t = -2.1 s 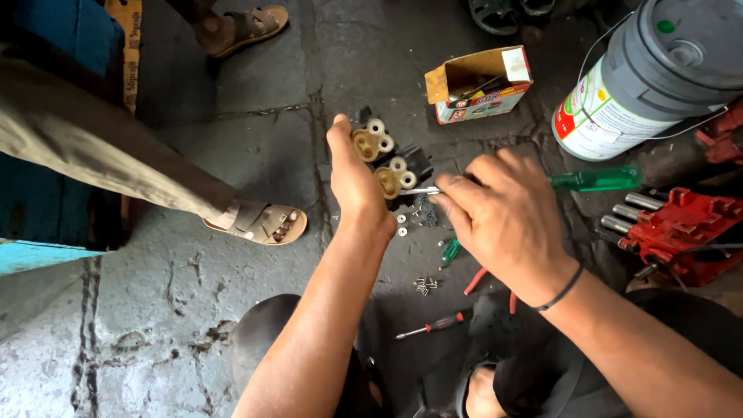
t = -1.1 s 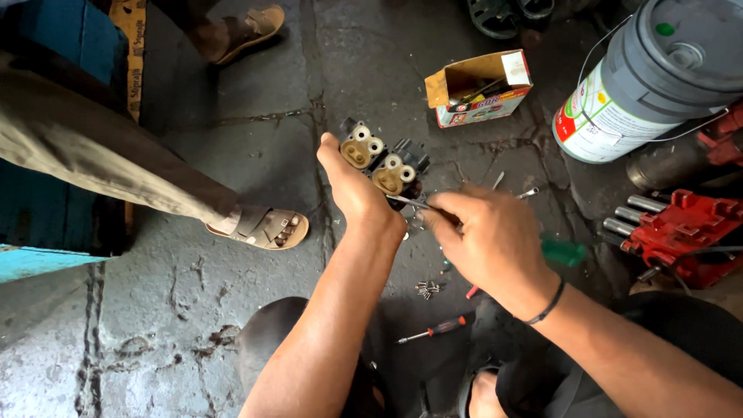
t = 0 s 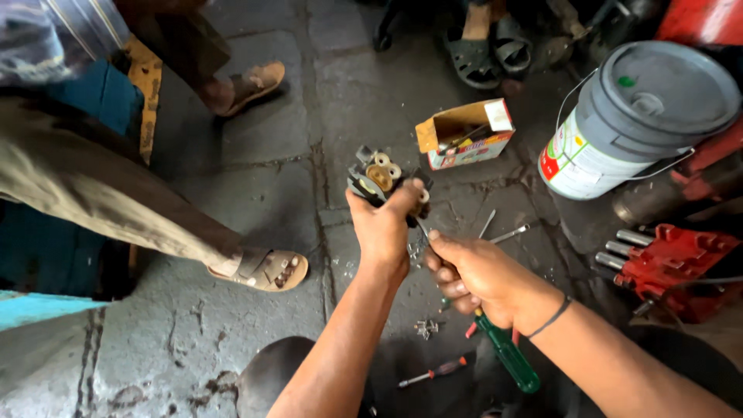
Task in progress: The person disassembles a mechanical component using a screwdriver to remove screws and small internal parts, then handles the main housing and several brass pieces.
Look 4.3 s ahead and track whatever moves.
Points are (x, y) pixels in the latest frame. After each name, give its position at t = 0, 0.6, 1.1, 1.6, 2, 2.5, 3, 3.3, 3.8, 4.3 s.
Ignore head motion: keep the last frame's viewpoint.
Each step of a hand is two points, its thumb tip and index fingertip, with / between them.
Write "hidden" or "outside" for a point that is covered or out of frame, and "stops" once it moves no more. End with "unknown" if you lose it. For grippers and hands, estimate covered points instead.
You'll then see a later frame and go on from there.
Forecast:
black valve housing with brass pieces and white rings: (388, 185) (421, 192) (416, 191) (414, 188) (417, 188) (418, 187) (416, 188) (410, 185) stops
large green-handled screwdriver with yellow sleeve: (477, 310) (476, 295) (498, 316) (497, 287) (495, 280) (493, 280) (495, 273) (489, 274) (484, 278) (478, 279)
left hand: (414, 184)/(382, 174) (438, 191)/(416, 181) (436, 195)/(409, 177) (428, 189)/(412, 178) (431, 190)/(416, 175) (434, 191)/(413, 176) (429, 189)/(415, 177) (425, 188)/(406, 171) (427, 183)/(404, 167) (419, 181)/(401, 171)
right hand: (432, 235)/(439, 268) (456, 239)/(458, 275) (453, 241)/(458, 277) (449, 231)/(461, 266) (450, 232)/(463, 263) (450, 231)/(462, 259) (448, 231)/(461, 258) (444, 237)/(462, 259) (441, 228)/(451, 266) (437, 229)/(442, 250)

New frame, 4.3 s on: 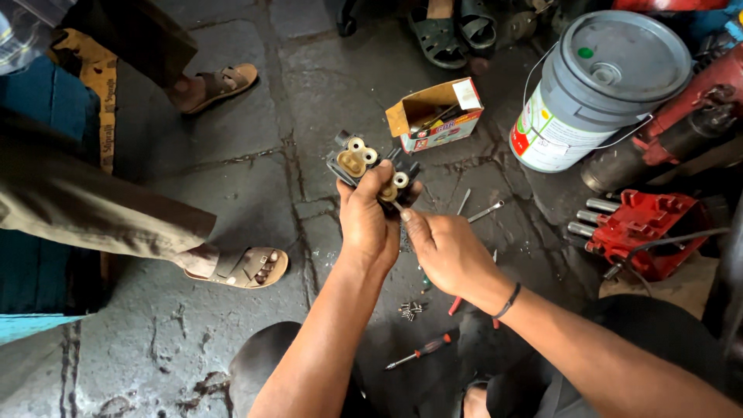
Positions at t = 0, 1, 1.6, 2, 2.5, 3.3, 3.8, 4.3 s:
black valve housing with brass pieces and white rings: (371, 172) (366, 173) (366, 177) (368, 176) (367, 174) (369, 181) (362, 183) (374, 187)
large green-handled screwdriver with yellow sleeve: (449, 260) (445, 267) (444, 259) (447, 259) (447, 247) (455, 249) (484, 237) (451, 231)
left hand: (384, 167)/(366, 158) (379, 168)/(356, 161) (378, 168)/(360, 164) (387, 171)/(356, 162) (381, 169)/(365, 161) (357, 165)/(358, 160) (349, 168)/(352, 166) (372, 171)/(363, 166)
right hand: (406, 214)/(414, 235) (404, 210)/(403, 236) (400, 212)/(407, 231) (402, 202)/(407, 229) (399, 200)/(412, 226) (402, 209)/(412, 224) (424, 216)/(442, 217) (397, 208)/(405, 185)

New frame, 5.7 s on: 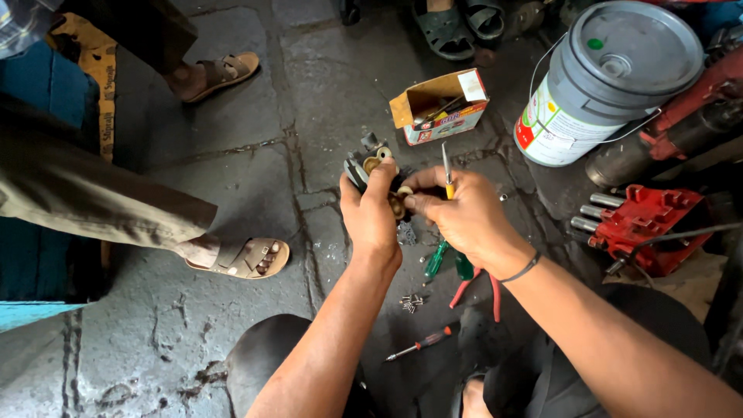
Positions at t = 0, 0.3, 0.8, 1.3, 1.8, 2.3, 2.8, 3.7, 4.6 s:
black valve housing with brass pieces and white rings: (381, 180) (381, 181) (390, 177) (406, 169) (406, 167) (410, 161) (404, 170) (405, 180) (399, 181)
large green-handled screwdriver with yellow sleeve: (455, 210) (452, 209) (455, 209) (471, 206) (472, 209) (483, 204) (472, 206) stops
left hand: (384, 163)/(376, 160) (384, 166)/(376, 163) (397, 162)/(386, 161) (413, 169)/(408, 154) (424, 181)/(408, 147) (427, 182)/(409, 138) (421, 172)/(409, 160) (406, 168)/(404, 174) (414, 187)/(403, 171)
right hand: (411, 202)/(406, 193) (408, 202)/(404, 195) (415, 192)/(421, 187) (426, 187)/(434, 179) (424, 184)/(429, 172) (434, 196)/(432, 169) (429, 185)/(431, 173) (437, 185)/(423, 180) (428, 191)/(419, 185)

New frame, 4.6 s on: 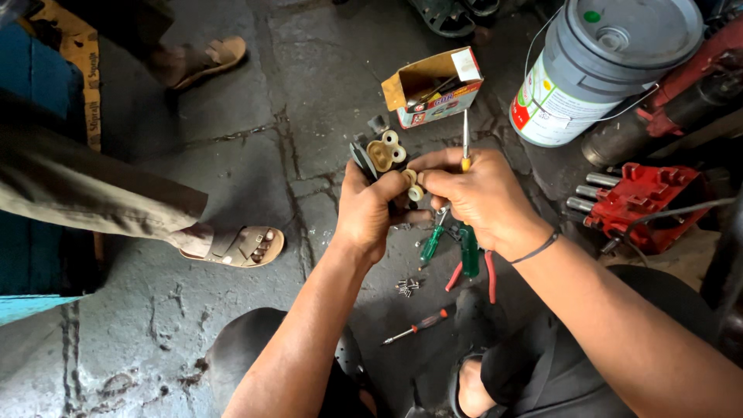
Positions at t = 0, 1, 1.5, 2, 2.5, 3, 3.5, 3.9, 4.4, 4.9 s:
black valve housing with brass pieces and white rings: (392, 168) (362, 162) (327, 166) (337, 168) (345, 184) (344, 168) (401, 162) (411, 159) (441, 187) (445, 182)
large green-handled screwdriver with yellow sleeve: (468, 193) (486, 181) (450, 288) (457, 285) (478, 268) (477, 205) (487, 184) (476, 171) (497, 202) (492, 201)
left hand: (407, 175)/(397, 158) (374, 158)/(365, 146) (341, 155)/(337, 152) (337, 162)/(347, 165) (352, 184)/(356, 178) (349, 172)/(352, 167) (413, 173)/(402, 149) (422, 172)/(407, 152) (447, 200)/(439, 176) (457, 186)/(448, 170)
right hand: (422, 178)/(413, 172) (445, 166)/(447, 163) (432, 286)/(437, 281) (437, 279)/(447, 286) (452, 237)/(445, 248) (419, 189)/(424, 189) (431, 170)/(427, 152) (446, 174)/(434, 155) (468, 206)/(467, 190) (468, 205)/(476, 188)

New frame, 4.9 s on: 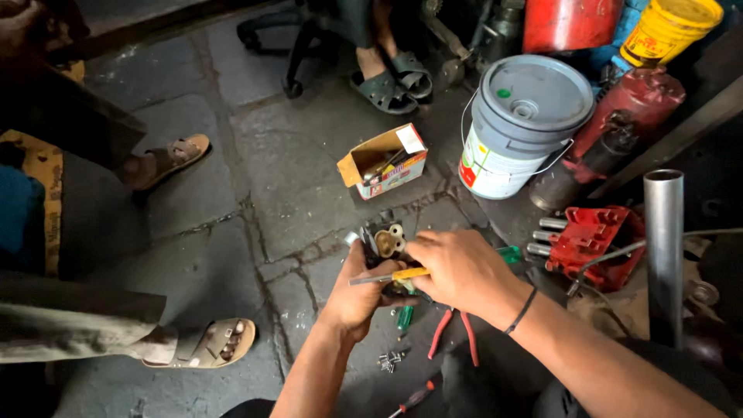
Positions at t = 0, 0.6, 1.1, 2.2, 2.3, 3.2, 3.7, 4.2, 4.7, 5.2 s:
black valve housing with brass pieces and white rings: (390, 255) (376, 254) (366, 249) (360, 255) (359, 254) (366, 260) (361, 260) (351, 259) (351, 259) (346, 263)
large green-handled screwdriver with yellow sleeve: (437, 268) (427, 269) (418, 268) (431, 267) (429, 271) (408, 284) (406, 281) (401, 285) (404, 279) (393, 283)
left hand: (401, 260)/(392, 242) (388, 264)/(379, 241) (375, 257)/(367, 239) (367, 268)/(361, 238) (364, 268)/(360, 237) (376, 274)/(368, 255) (374, 273)/(362, 251) (362, 269)/(351, 254) (365, 273)/(351, 253) (360, 277)/(342, 255)
right hand: (415, 275)/(419, 258) (404, 276)/(402, 256) (396, 276)/(393, 263) (386, 267)/(385, 255) (386, 270)/(382, 254) (393, 292)/(394, 277) (385, 286)/(388, 270) (378, 287)/(372, 269) (373, 280)/(373, 267) (370, 290)/(369, 273)

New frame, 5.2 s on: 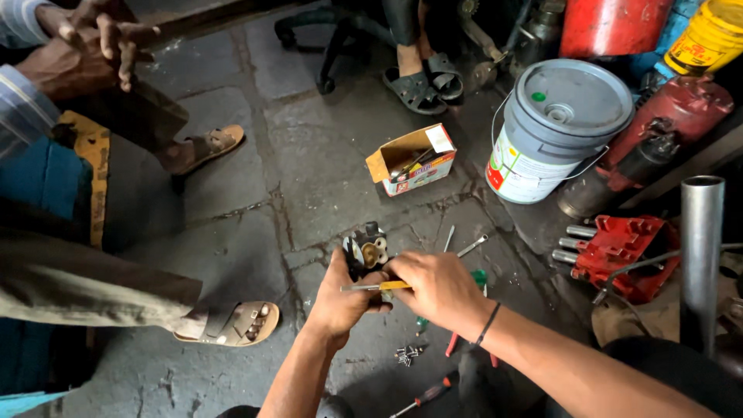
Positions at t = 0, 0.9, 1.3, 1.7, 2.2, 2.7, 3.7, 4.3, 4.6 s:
black valve housing with brass pieces and white rings: (371, 261) (289, 260) (294, 248) (307, 238) (307, 234) (343, 243) (359, 250) (356, 248) (351, 249)
large green-handled screwdriver with yellow sleeve: (417, 283) (433, 255) (449, 349) (444, 347) (453, 306) (457, 262) (476, 272) (462, 276) (452, 276)
left hand: (385, 275)/(368, 254) (300, 257)/(299, 248) (296, 245)/(295, 238) (313, 234)/(311, 228) (306, 230)/(311, 224) (322, 227)/(344, 226) (330, 227)/(352, 230) (321, 222)/(349, 230) (333, 219)/(353, 222)
right hand: (394, 289)/(394, 273) (408, 263)/(412, 265) (430, 334)/(434, 339) (422, 335)/(427, 342) (434, 288)/(436, 293) (413, 259)/(427, 249) (411, 277)/(418, 264) (403, 277)/(416, 275) (396, 279)/(409, 272)

